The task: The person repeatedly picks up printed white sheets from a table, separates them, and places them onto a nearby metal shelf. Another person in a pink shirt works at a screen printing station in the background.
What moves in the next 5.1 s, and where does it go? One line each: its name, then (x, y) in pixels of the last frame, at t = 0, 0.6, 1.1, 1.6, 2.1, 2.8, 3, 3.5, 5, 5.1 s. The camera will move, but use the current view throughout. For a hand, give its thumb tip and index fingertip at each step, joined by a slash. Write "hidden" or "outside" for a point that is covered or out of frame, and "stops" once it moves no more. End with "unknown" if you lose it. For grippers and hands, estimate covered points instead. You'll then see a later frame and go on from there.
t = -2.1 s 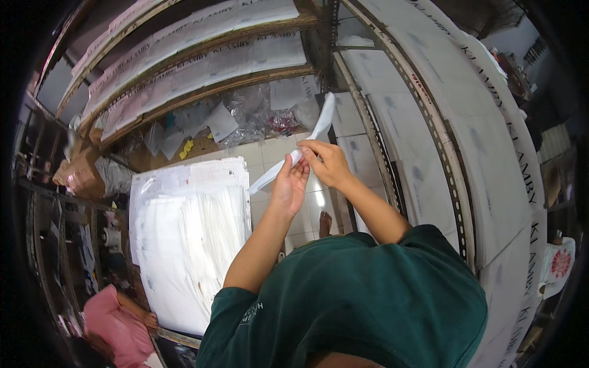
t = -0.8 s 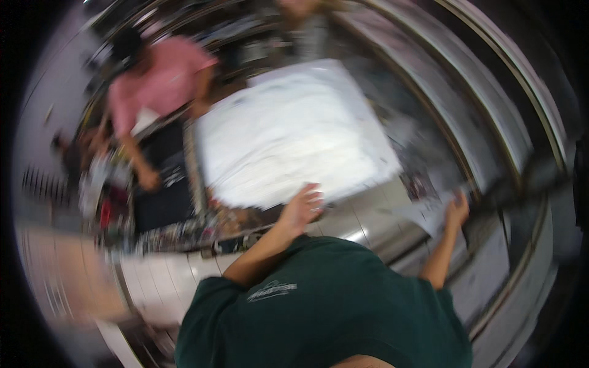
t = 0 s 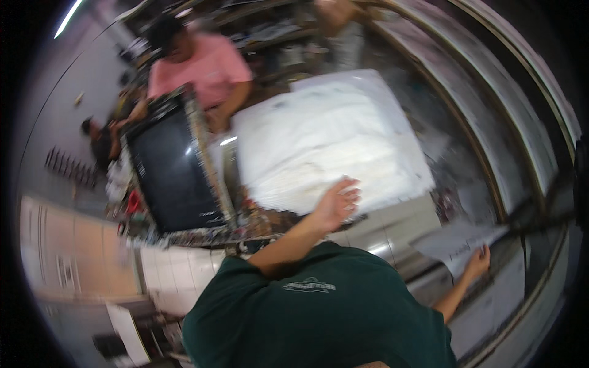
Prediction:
white KLAMBY printed sheet: (456, 244) (464, 225) (456, 224) (428, 255) (403, 366) outside outside stops
white KLAMBY printed sheet: hidden (216, 152) (265, 134) (393, 153) (426, 230) (399, 276) (400, 275) (403, 271) (380, 283) (383, 285)
left hand: (345, 179)/(357, 183) (289, 178)/(299, 179) (285, 155)/(290, 153) (410, 162)/(407, 157) (395, 269)/(395, 263) (377, 298)/(382, 287) (376, 293)/(381, 279) (378, 292)/(385, 274) (352, 274)/(352, 272) (344, 262)/(346, 261)
right hand: (480, 250)/(486, 245) (480, 219)/(485, 207) (480, 230)/(486, 218) (445, 274)/(455, 262) outside outside outside (404, 367)/(413, 367) (403, 287)/(413, 280) (406, 287)/(414, 282)

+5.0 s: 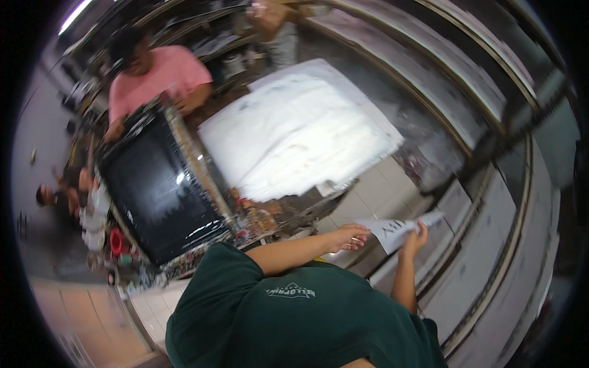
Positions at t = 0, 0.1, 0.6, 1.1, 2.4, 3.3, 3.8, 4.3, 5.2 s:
white KLAMBY printed sheet: (394, 231) (395, 233) (403, 237) (392, 243) (409, 343) (409, 335) stops
white KLAMBY printed sheet: hidden hidden hidden (231, 145) (369, 253) (372, 263) (368, 260) (359, 263) (368, 277)
left hand: (368, 231)/(366, 231) (357, 223)/(356, 223) (294, 181)/(297, 183) (262, 161)/(265, 162) (347, 288)/(350, 272) (355, 277)/(356, 264) (356, 271)/(358, 258) (353, 269)/(355, 265) (338, 277)/(342, 270)
right hand: (412, 231)/(418, 221) (413, 232)/(418, 224) (422, 230)/(425, 224) (409, 239)/(412, 232) outside (398, 352)/(408, 357) unknown

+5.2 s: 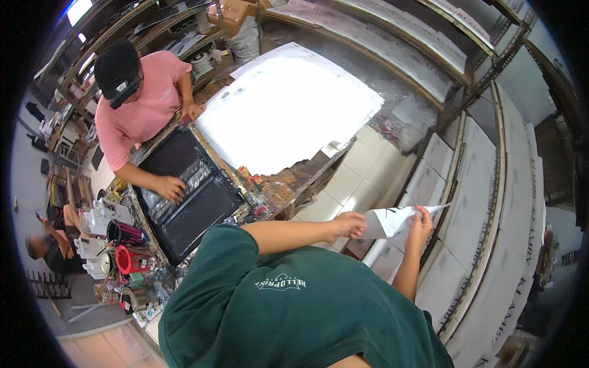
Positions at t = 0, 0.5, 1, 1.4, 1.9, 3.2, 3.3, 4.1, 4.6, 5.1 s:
white KLAMBY printed sheet: (391, 221) (395, 230) (398, 231) (395, 233) (391, 226) (392, 331) (397, 339) (405, 337) stops
white KLAMBY printed sheet: hidden hidden hidden hidden (228, 138) (384, 196) (388, 215) (378, 243) (378, 249) (366, 264)
left hand: (366, 225)/(366, 221) (326, 200)/(328, 203) (328, 197)/(329, 201) (317, 169)/(319, 174) (269, 150)/(278, 154) (377, 215)/(378, 206) (371, 233)/(371, 228) (355, 257)/(355, 248) (356, 259)/(356, 251) (352, 258)/(354, 259)
right hand: (415, 217)/(415, 209) (412, 226)/(419, 217) (411, 227)/(414, 218) (412, 229)/(415, 218) (417, 219)/(418, 208) (431, 358)/(433, 356) (437, 362)/(437, 360) (439, 353)/(443, 352) unknown

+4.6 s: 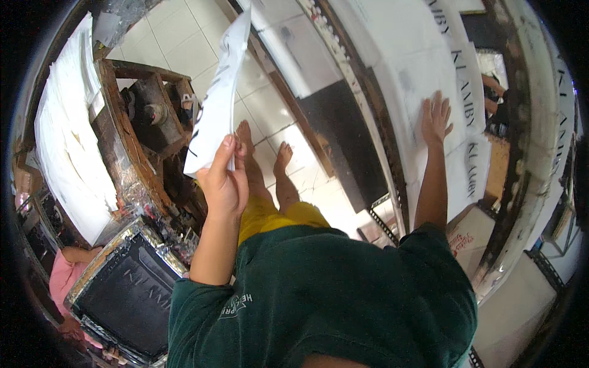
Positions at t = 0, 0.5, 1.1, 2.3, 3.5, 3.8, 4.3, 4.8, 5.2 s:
white KLAMBY printed sheet: (219, 97) (218, 137) (239, 120) (249, 137) (236, 81) (218, 96) (357, 166) (431, 195) (439, 190)
white KLAMBY printed sheet: hidden hidden hidden hidden (81, 218) (63, 190) (67, 120) (202, 148) (256, 156)
left hand: (226, 141)/(219, 127) (213, 158)/(219, 150) (236, 162)/(242, 156) (257, 159)/(259, 150) (87, 196)/(89, 174) (68, 168)/(74, 154) (78, 135)/(94, 100) (179, 189)/(200, 168) (210, 194)/(225, 180)

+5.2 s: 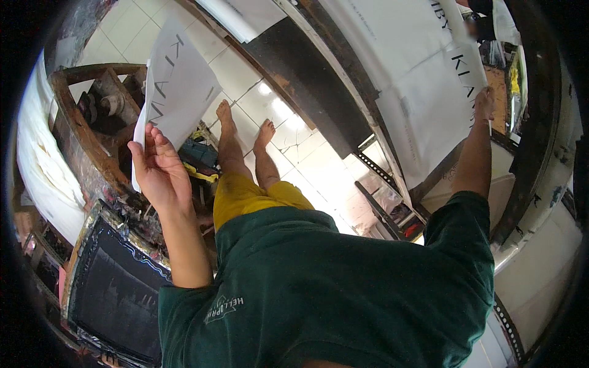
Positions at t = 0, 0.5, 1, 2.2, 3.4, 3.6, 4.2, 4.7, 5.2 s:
white KLAMBY printed sheet: (175, 92) (193, 86) (174, 74) (130, 11) hidden hidden hidden hidden hidden
left hand: (130, 145)/(146, 128) (143, 142)/(161, 126) (115, 147)/(133, 129) unknown
right hand: (484, 88)/(488, 89) (442, 93)/(457, 86) (429, 91)/(440, 88) unknown

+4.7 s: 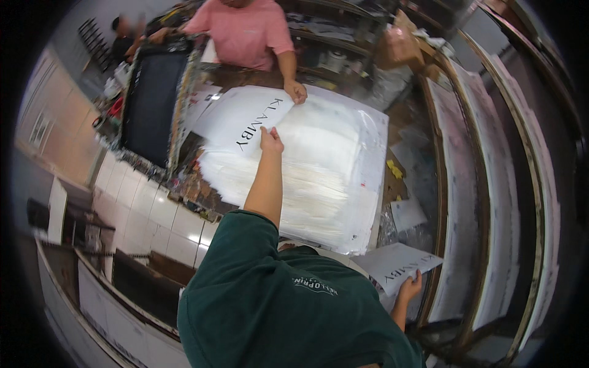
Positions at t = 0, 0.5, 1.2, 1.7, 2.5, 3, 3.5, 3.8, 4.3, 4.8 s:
white KLAMBY printed sheet: (396, 265) (380, 289) (347, 354) (343, 358) (350, 356) stops
white KLAMBY printed sheet: (241, 118) (367, 128) (393, 229) (366, 259) (326, 319) (313, 349) (314, 341) stops
left hand: (259, 124)/(268, 129) (395, 156)/(401, 161) (400, 265)/(401, 267) (384, 265)/(385, 272) (264, 296)/(266, 294) (253, 259)/(255, 254) (263, 258)/(265, 253) (267, 258)/(266, 254) (262, 206)/(258, 200) (294, 209)/(293, 196)
right hand: (411, 279)/(419, 269) (389, 313)/(399, 308) outside outside (308, 348)/(309, 350) outside outside (308, 351)/(309, 359) (307, 352)/(307, 361) (313, 350)/(311, 358)

